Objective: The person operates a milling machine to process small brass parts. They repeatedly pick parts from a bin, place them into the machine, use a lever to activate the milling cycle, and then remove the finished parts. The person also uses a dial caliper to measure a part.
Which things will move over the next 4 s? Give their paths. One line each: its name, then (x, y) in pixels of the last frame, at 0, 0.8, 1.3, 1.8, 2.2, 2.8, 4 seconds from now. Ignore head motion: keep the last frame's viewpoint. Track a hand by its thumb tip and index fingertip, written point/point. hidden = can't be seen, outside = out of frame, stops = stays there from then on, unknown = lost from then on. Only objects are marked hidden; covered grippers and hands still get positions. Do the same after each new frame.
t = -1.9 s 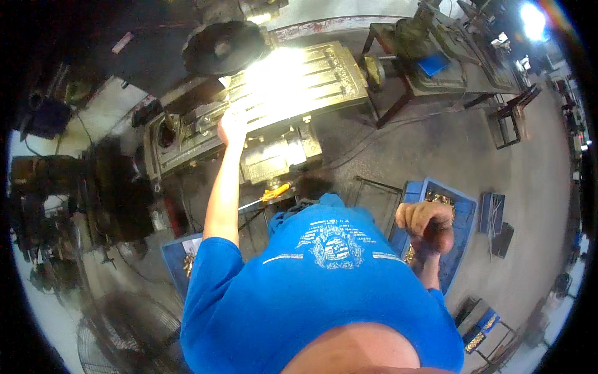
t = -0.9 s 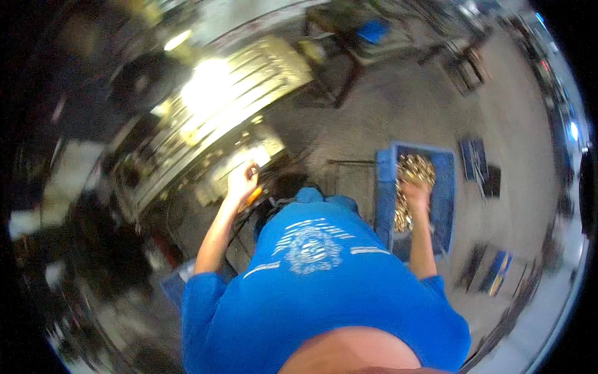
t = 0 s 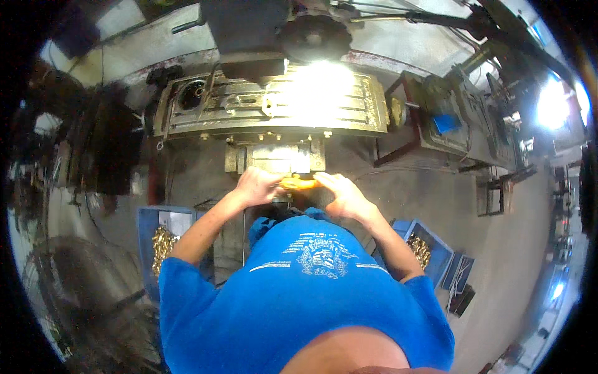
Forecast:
orange air blow gun: (297, 183) (306, 133) (301, 189) (276, 191) (267, 192) stops
left hand: (281, 191)/(277, 183) (254, 165)/(255, 158) (292, 192)/(293, 179) (267, 192)/(267, 188) (187, 228)/(185, 221) (198, 238)/(194, 236) (297, 170)/(300, 161)
right hand: (331, 203)/(322, 177) (311, 139)/(301, 118) (309, 200)/(309, 189) (340, 205)/(334, 193) (341, 196)/(333, 186) (333, 194)/(325, 183) (310, 181)/(302, 159)

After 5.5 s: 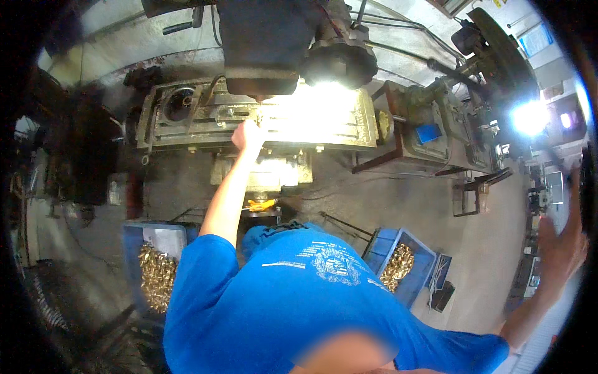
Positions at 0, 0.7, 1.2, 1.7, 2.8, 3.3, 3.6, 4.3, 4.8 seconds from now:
long black feed lever: (486, 82) (390, 158) (376, 161) (366, 161) (359, 157) (358, 155) (357, 154) (360, 153) (361, 151)

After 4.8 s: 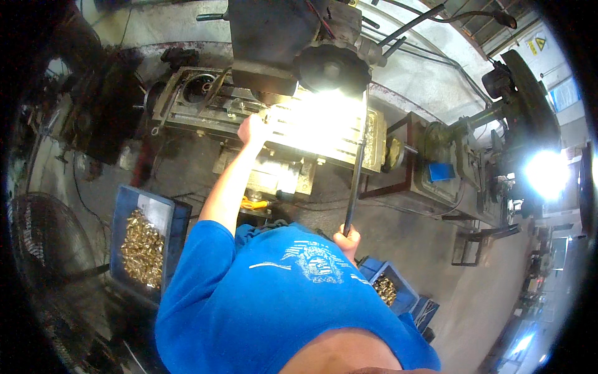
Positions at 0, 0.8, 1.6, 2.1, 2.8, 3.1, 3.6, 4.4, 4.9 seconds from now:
long black feed lever: (357, 168) (357, 169) (357, 169) (357, 168) (356, 168) (368, 177) (473, 85) stops
small brass part: (264, 114) (265, 115) (264, 115) (265, 115) (266, 116) (262, 117) (262, 114) (308, 175) (338, 216)
left hand: (276, 118)/(259, 126) (277, 117)/(259, 126) (276, 118)/(259, 126) (277, 118)/(260, 126) (277, 117)/(260, 127) (276, 117)/(259, 125) (274, 117)/(257, 126) (274, 116)/(267, 112) (330, 214)/(333, 212)
right hand: (339, 234)/(343, 237) (338, 233)/(343, 237) (337, 233)/(344, 236) (338, 232)/(344, 236) (336, 227)/(342, 232) (355, 260)/(355, 260) outside (412, 328)/(382, 310) (345, 240)/(339, 222)

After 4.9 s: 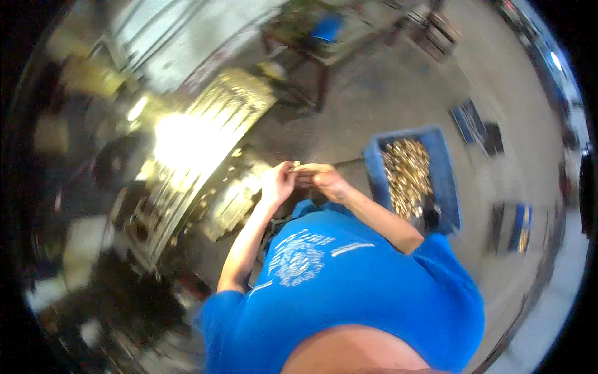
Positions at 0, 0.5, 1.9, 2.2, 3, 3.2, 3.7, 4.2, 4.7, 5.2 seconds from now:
orange air blow gun: hidden hidden (238, 164) (221, 172) (257, 211) (250, 220) (250, 226) stops
small brass part: (295, 165) (334, 168) hidden hidden hidden hidden hidden hidden hidden hidden
left hand: (289, 171)/(289, 167) (307, 180)/(306, 169) (188, 231)/(182, 230) (200, 248)/(196, 245) (251, 221)/(242, 214) (249, 228)/(246, 224) (213, 284)/(208, 282) (246, 306)/(240, 303) (248, 287)/(249, 287) (200, 277)/(203, 275)
right hand: (312, 179)/(296, 170) (340, 185)/(332, 176) (257, 177)/(253, 168) (214, 175)/(198, 172) (273, 209)/(259, 202) (291, 201)/(274, 195) (300, 183)/(287, 182) (293, 186)/(283, 184) (301, 189)/(293, 182) (261, 218)/(242, 223)

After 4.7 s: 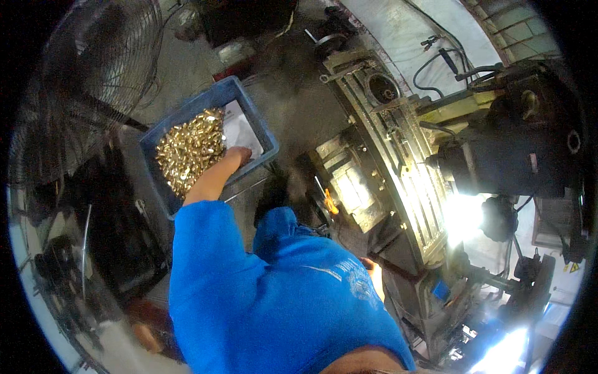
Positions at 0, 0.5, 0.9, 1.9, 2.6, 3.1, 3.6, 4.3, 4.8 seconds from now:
long black feed lever: (530, 288) (530, 288) (530, 288) (530, 288) (530, 288) (530, 288) (471, 302) (433, 272) (422, 260)
small brass part: hidden (318, 158) (378, 204) (383, 220) (401, 156) (396, 162) (398, 159) (400, 161) (397, 155)
left hand: (244, 157)/(242, 157) (317, 148)/(316, 151) (376, 201)/(376, 206) (377, 219)/(382, 215) (404, 165)/(401, 163) (400, 171)/(388, 162) (406, 169)/(388, 161) (406, 170)/(388, 162) (404, 165)/(386, 156)
right hand: (357, 268)/(361, 259) (362, 247)/(362, 226) (364, 234)/(379, 209) (379, 239)/(391, 216) (364, 287)/(371, 275) (482, 363)/(504, 358) outside/(433, 353) (374, 311)/(379, 305) (372, 299)/(374, 296)

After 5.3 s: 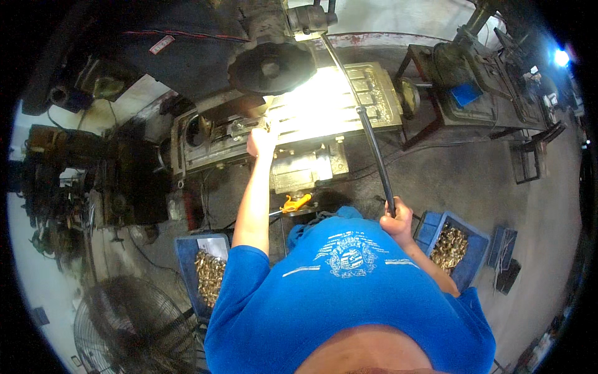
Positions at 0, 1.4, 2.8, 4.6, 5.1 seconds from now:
long black feed lever: (373, 142) (370, 139) (369, 137) (372, 135) (469, 59)
right hand: (384, 217)/(387, 211) (380, 204)/(382, 200) (380, 201)/(383, 201) (384, 207)/(386, 204) (470, 249)/(450, 215)

